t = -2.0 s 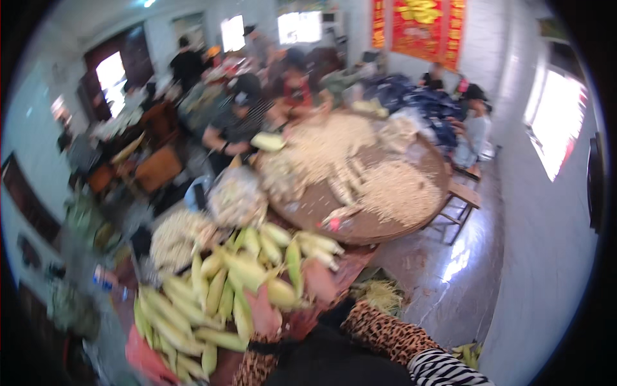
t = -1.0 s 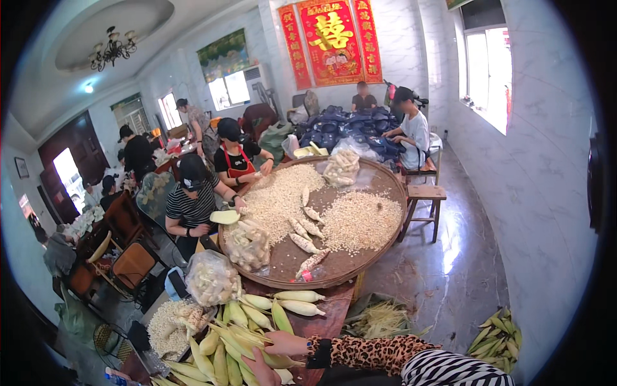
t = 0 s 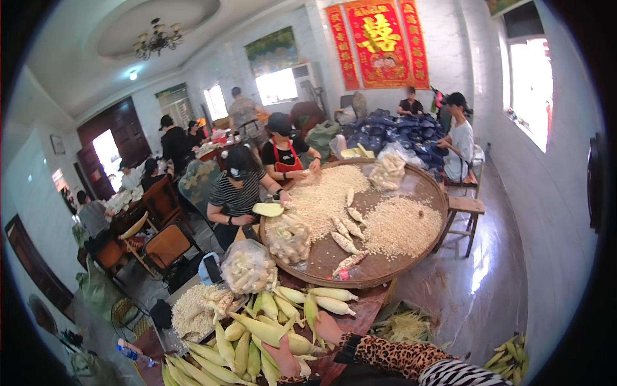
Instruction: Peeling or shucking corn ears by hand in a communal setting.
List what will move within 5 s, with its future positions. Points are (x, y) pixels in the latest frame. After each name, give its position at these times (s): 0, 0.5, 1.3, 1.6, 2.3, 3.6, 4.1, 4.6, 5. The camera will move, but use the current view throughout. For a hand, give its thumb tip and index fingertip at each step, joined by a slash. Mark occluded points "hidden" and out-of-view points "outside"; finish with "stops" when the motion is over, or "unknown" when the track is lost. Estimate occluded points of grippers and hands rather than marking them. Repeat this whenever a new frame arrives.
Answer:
pale green corn ear: (275, 335) (261, 344) (282, 337) (285, 345) (293, 351) (301, 359) (305, 355) (302, 346) (286, 351)
bunch of torn corn husks: (313, 320) (346, 302) (309, 338) (312, 337) (320, 337) hidden hidden hidden (321, 327)
left hand: (285, 337)/(264, 332) (257, 340)/(249, 337) (301, 344)/(286, 339) (298, 346)/(277, 341) (303, 347)/(289, 344) (313, 361)/(288, 359) (321, 358)/(295, 355) (320, 351)/(295, 347) (284, 352)/(271, 347)
right hand: (311, 322)/(314, 320) (340, 302)/(343, 304) (306, 347)/(307, 340) (302, 348)/(304, 343) (319, 325)/(316, 325) (319, 360)/(319, 355) (322, 360)/(322, 355) (325, 350)/(325, 346) (315, 330)/(313, 334)

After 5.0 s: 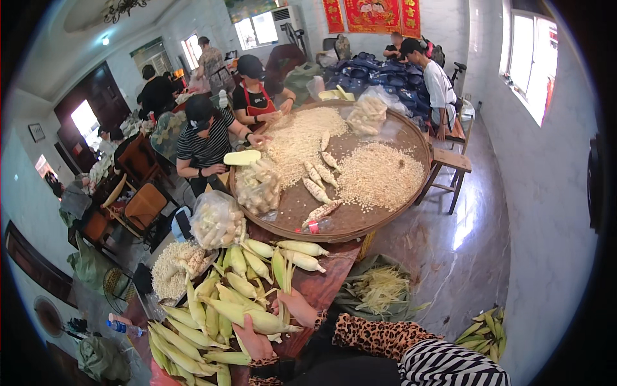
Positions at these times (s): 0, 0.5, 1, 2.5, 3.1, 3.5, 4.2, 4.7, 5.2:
pale green corn ear: (249, 317) (235, 320) (222, 326) (232, 310) stops
large yellow-green corn ear: (178, 354) (178, 354) (178, 354) (182, 354) (221, 367) (266, 340) (249, 327) (239, 320) (247, 323)
bunch of torn corn husks: (285, 289) (285, 290) (240, 299) (408, 268) (391, 281) hidden hidden hidden hidden
left hand: (246, 318)/(235, 310) (221, 320)/(223, 311) (223, 325)/(216, 318) (194, 349)/(184, 345) (210, 360)/(214, 353) (271, 342)/(258, 335) (272, 338)/(242, 332) (269, 335)/(241, 326) (272, 337)/(254, 321)
right hand: (280, 293)/(278, 297) (276, 296)/(283, 300) (234, 307)/(238, 310) (406, 265)/(409, 265) (402, 277)/(399, 282) (337, 282)/(334, 286) (252, 308)/(257, 308) (248, 300)/(248, 300) (249, 300)/(252, 299)

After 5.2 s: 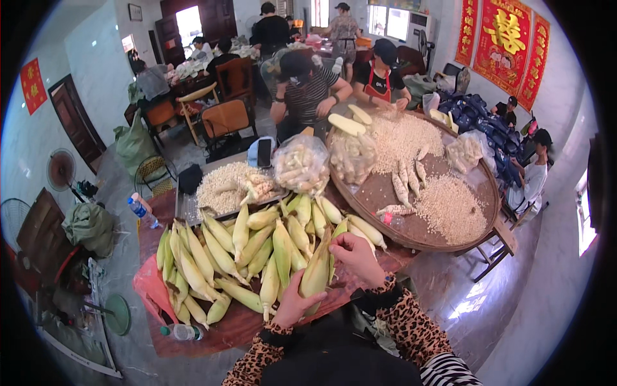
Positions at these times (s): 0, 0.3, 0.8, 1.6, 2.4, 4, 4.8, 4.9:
large yellow-green corn ear: (317, 267) (312, 263) (308, 260) (323, 263) (304, 251) (288, 254) stops
left hand: (326, 292)/(310, 270) (316, 285)/(296, 265) (306, 281)/(289, 265) (318, 288)/(304, 261) (315, 279)/(293, 256) (292, 264)/(293, 253) (281, 265)/(286, 255) (283, 265)/(286, 256)
right hand: (332, 246)/(332, 247) (333, 246)/(332, 249) (320, 242)/(322, 247) (331, 238)/(327, 238) (324, 238)/(324, 238) (326, 252)/(324, 249) (306, 263)/(298, 259) (304, 260)/(296, 259)

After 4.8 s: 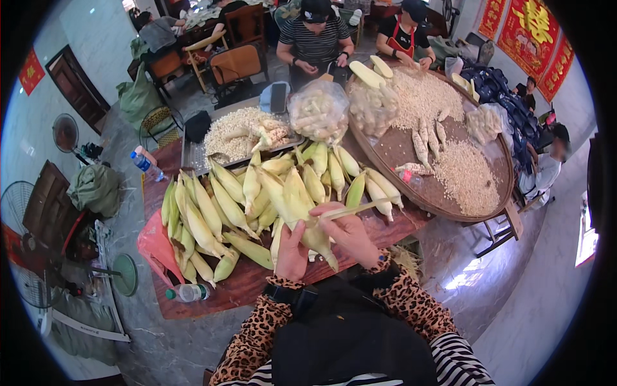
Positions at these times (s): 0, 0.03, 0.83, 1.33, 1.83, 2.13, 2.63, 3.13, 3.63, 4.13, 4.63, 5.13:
large yellow-green corn ear: (304, 214) (303, 215) (288, 206) (294, 213) (266, 222) (295, 209) (290, 223) (312, 221) (325, 228) (329, 229) (326, 228) (325, 244)
bunch of thin corn husk strips: (345, 212) (337, 210) (320, 208) (323, 213) (362, 234) (328, 216) (358, 232) (378, 197) (346, 184) (358, 188) (363, 192) (349, 214)
left hand: (296, 222)/(300, 211) (297, 222)/(301, 212) (311, 232)/(296, 215) (315, 236)/(294, 219) (276, 227)/(268, 217) (322, 237)/(292, 217) (282, 220)/(291, 212) (305, 231)/(312, 215) (334, 244)/(318, 223) (336, 246)/(320, 223) (333, 241)/(328, 221) (321, 235)/(324, 223)
right hand: (325, 222)/(316, 216) (324, 219)/(314, 217) (312, 223)/(315, 221) (322, 225)/(325, 222) (353, 230)/(356, 236) (311, 221)/(316, 224) (344, 227)/(349, 241) (358, 208)/(353, 212) (331, 198)/(333, 201) (342, 200)/(340, 198) (346, 206)/(347, 202) (334, 227)/(330, 219)

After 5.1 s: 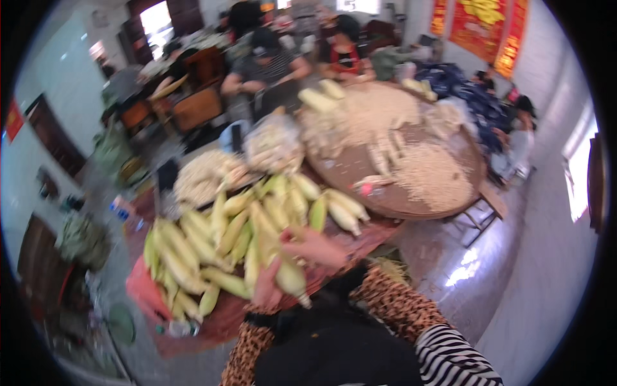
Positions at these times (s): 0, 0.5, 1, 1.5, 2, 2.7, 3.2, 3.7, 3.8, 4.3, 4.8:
large yellow-green corn ear: (282, 265) (275, 262) (268, 258) (245, 256) (270, 262) (250, 254) (265, 257) (245, 253) (245, 250) (227, 253) (239, 262)
bunch of thin corn husk strips: (299, 234) (295, 236) (292, 237) (364, 234) (343, 238) (312, 243) hidden hidden hidden (308, 233) hidden
left hand: (278, 258)/(281, 247) (274, 256)/(266, 244) (266, 257)/(259, 244) (233, 248)/(241, 242) (269, 257)/(261, 245) (244, 247)/(245, 240) (260, 225)/(266, 219) (243, 217)/(240, 211) (235, 238)/(231, 232) (209, 243)/(219, 240) (249, 263)/(241, 250)
right hand: (285, 248)/(283, 242) (283, 251)/(286, 246) (289, 238)/(288, 236) (360, 225)/(360, 230) (274, 256)/(277, 248) (309, 231)/(318, 237) (261, 246)/(265, 237) (259, 242)/(261, 241) (266, 232)/(268, 234) (300, 226)/(300, 232) (233, 254)/(234, 248)

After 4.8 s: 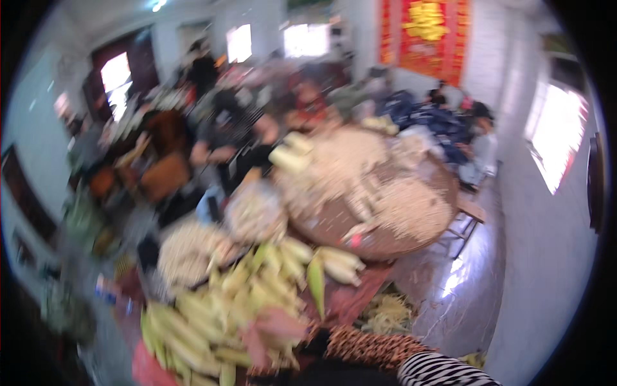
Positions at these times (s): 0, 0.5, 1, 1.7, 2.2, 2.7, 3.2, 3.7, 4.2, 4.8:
large yellow-green corn ear: (258, 333) (263, 313) (262, 320) (282, 342) (264, 342) (272, 318) (265, 304) (255, 327) (271, 319) (265, 316)
left hand: (265, 330)/(255, 319) (243, 310)/(231, 298) (247, 309)/(233, 301) (279, 324)/(264, 328) (243, 330)/(247, 328) (268, 312)/(262, 311) (275, 308)/(262, 307) (238, 326)/(240, 319) (263, 314)/(264, 306) (274, 312)/(249, 310)
right hand: (257, 328)/(255, 322) (268, 305)/(269, 300) (281, 313)/(280, 311) (281, 316)/(279, 317) (312, 281)/(321, 287) (287, 313)/(284, 307) (287, 308)/(285, 300) (309, 282)/(319, 283) (283, 316)/(279, 311) (279, 312)/(279, 306)

